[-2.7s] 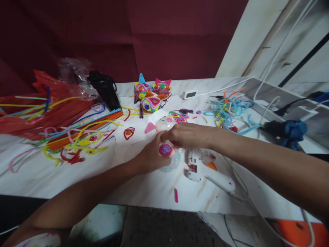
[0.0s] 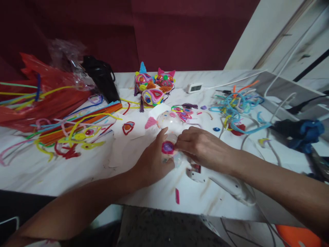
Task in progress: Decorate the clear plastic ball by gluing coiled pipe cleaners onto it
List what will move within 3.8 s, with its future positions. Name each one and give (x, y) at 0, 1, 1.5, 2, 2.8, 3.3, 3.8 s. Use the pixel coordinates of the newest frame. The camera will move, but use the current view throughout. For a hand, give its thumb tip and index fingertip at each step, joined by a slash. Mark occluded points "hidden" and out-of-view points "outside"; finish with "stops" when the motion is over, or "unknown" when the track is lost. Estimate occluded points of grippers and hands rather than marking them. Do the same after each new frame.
left hand: (170, 162)/(166, 129) (171, 161)/(166, 129) (167, 167)/(172, 138) unknown

